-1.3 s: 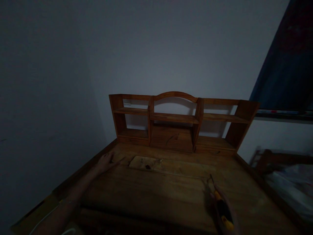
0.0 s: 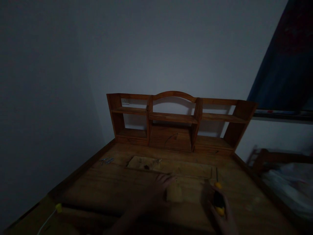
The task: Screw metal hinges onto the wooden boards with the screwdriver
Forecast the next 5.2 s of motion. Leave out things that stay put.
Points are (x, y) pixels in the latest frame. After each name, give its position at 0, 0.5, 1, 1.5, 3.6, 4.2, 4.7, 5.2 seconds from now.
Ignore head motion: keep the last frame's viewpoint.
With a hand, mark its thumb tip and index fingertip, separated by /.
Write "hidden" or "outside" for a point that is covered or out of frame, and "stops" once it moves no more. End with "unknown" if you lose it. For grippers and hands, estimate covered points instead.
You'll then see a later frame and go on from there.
yellow and black screwdriver: (219, 195) (215, 195) (212, 193) (208, 188) (123, 187) stops
small square wooden board: (175, 193) (180, 188) (178, 188) stops
small metal hinge: (109, 161) (109, 161) (109, 161) hidden (168, 170) (174, 155) (174, 155) (171, 155)
left hand: (171, 208)/(176, 177) (176, 203)/(180, 171) (176, 204)/(177, 174) (114, 160)/(114, 156) (169, 170)/(172, 169) (172, 155)/(171, 154) (171, 157)/(173, 154) (168, 154)/(170, 154)
right hand: (211, 202)/(214, 190) (207, 201)/(210, 192) (209, 202)/(207, 191) (208, 200)/(208, 188) (172, 169)/(170, 168) (176, 156)/(175, 156) (175, 158)/(173, 156) (174, 159)/(171, 157)

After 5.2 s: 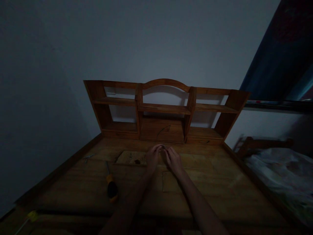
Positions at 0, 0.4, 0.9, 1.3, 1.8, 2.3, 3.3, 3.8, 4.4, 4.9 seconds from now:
small metal hinge: (163, 148) (163, 149) (166, 150) (165, 149) (164, 148) (162, 147) (163, 148) (163, 147) (164, 149) (170, 155)
left hand: (160, 147)/(162, 146) (161, 149)/(165, 145) (166, 151)/(168, 147) (165, 150)/(167, 147) (164, 149)/(163, 146) (164, 151)/(163, 144) (164, 151)/(164, 143) (165, 151)/(164, 144) (163, 149)/(164, 147) (164, 154)/(165, 150)
right hand: (166, 152)/(163, 150) (166, 152)/(163, 151) (167, 152)/(165, 150) (167, 152)/(166, 149) (166, 152)/(164, 149) (166, 153)/(163, 148) (166, 153)/(163, 148) (167, 153)/(163, 149) (168, 150)/(165, 148) (173, 153)/(173, 154)

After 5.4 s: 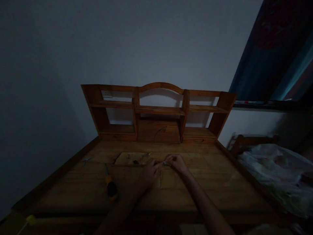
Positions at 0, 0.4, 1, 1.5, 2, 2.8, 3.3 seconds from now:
right hand: (167, 160)/(166, 161) (168, 164)/(166, 162) (169, 165)/(165, 162) stops

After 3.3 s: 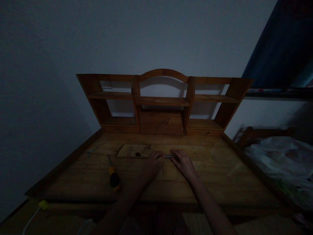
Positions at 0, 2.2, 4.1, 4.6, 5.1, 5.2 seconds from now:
yellow and black screwdriver: (113, 176) (113, 176) (113, 176) (118, 153) (124, 120) (143, 108)
left hand: (159, 162)/(167, 156) (112, 142)/(109, 144) (165, 154)/(167, 151) (166, 155)/(166, 151) unknown
right hand: (173, 158)/(170, 152) (172, 159)/(168, 157) (164, 155)/(163, 147) (104, 181)/(105, 175) (122, 125)/(127, 120) (140, 111)/(145, 106)

